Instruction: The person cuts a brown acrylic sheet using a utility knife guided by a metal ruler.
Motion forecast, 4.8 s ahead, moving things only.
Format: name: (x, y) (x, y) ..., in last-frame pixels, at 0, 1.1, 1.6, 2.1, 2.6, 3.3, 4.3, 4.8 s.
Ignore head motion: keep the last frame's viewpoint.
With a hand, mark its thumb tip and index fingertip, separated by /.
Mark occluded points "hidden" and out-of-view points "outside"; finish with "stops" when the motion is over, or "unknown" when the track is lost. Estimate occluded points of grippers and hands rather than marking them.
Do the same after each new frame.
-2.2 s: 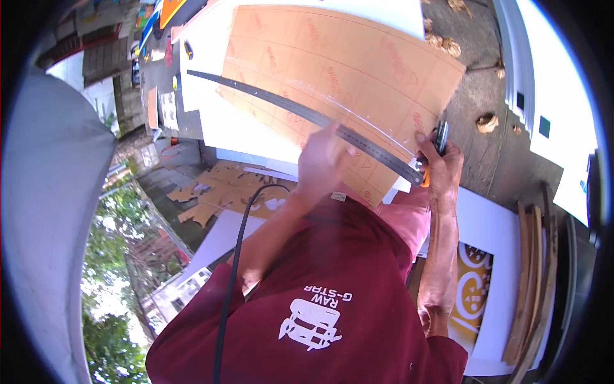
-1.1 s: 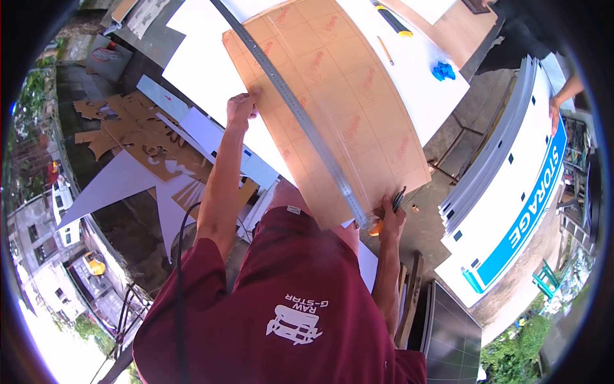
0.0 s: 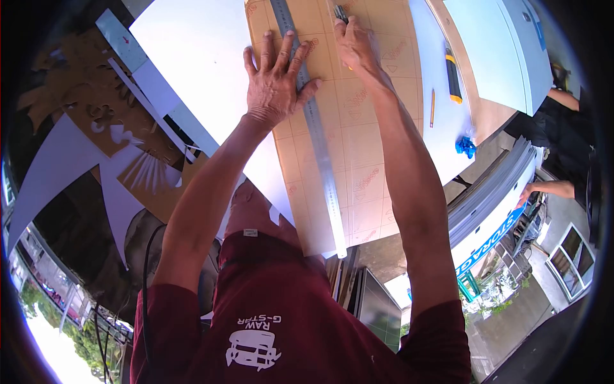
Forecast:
long metal ruler: (312, 113) hidden (315, 114) hidden hidden (317, 119) (316, 123) (317, 127)
utility knife with orange end: (342, 21) (332, 8) (332, 9) (333, 10) (333, 11) (337, 24) (343, 62) (347, 91)
right hand: (336, 20)/(347, 25) (324, 16)/(340, 18) (326, 28)/(339, 21) (327, 20)/(342, 18) (329, 22)/(343, 23) (331, 40)/(342, 38) (339, 77)/(345, 76) (339, 102)/(349, 103)

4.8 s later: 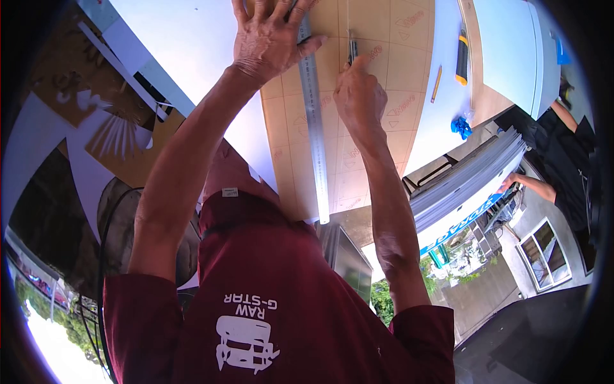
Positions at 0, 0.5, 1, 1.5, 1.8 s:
long metal ruler: (310, 86) (311, 91) (312, 98) (316, 126) (315, 128)
utility knife with orange end: (352, 52) (353, 72) (350, 106) stops
left hand: (320, 38)/outside (322, 36)/outside (319, 33)/outside (345, 71)/(359, 43) (343, 71)/(354, 42)
right hand: (341, 63)/(352, 65) (341, 88)/(353, 89) (344, 128)/(352, 126) (344, 127)/(353, 125) (341, 131)/(348, 126)

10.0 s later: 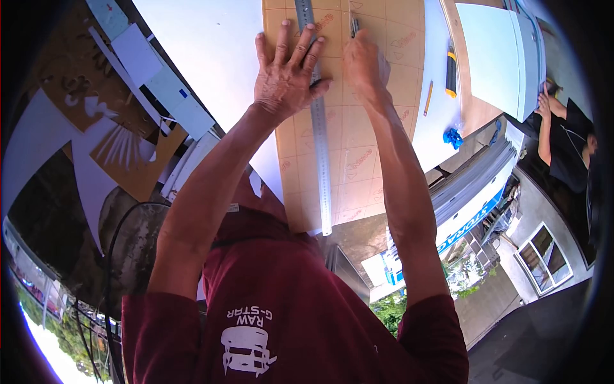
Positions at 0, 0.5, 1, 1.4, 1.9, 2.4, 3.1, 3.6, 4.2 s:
utility knife with orange end: (354, 28) (355, 50) (355, 72) (371, 44) outside outside outside (354, 25) (355, 51)
right hand: (345, 41)/(355, 39) (346, 66)/(356, 64) (347, 87)/(357, 88) (362, 59)/(375, 63) outside/(364, 4) outside (348, 12)/outside (345, 47)/(359, 41) (347, 75)/(355, 69)

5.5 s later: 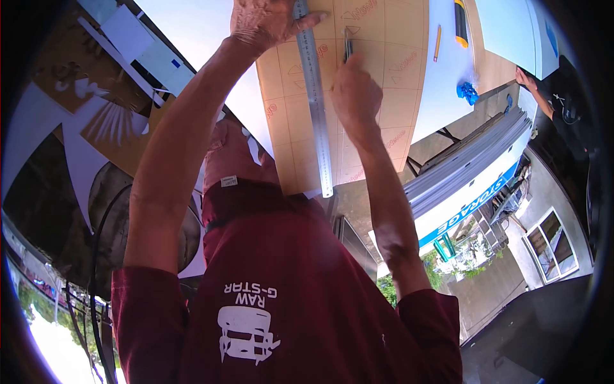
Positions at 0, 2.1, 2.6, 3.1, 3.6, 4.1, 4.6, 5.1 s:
long metal ruler: (310, 62) hidden (300, 100) (297, 76) (303, 52) (309, 56) stops
utility knife with orange end: (348, 50) hidden hidden (346, 221) (362, 12) outside outside outside

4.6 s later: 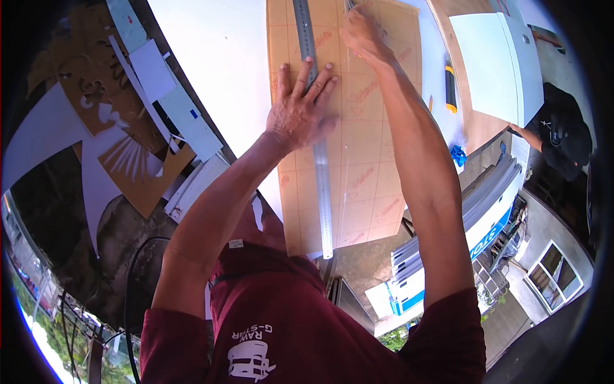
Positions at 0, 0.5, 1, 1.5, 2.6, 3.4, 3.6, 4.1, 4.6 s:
long metal ruler: (318, 128) (321, 129) (319, 140) (317, 147) (316, 176) (316, 176) (313, 146) (317, 128) (318, 128)
utility knife with orange end: (349, 7) (352, 37) (354, 84) (351, 149) hidden (343, 282) (351, 249) (359, 20) (352, 7)
right hand: (345, 20)/(357, 18) (346, 58)/(361, 46) (345, 111)/(358, 99) (345, 170)/(354, 166) unknown

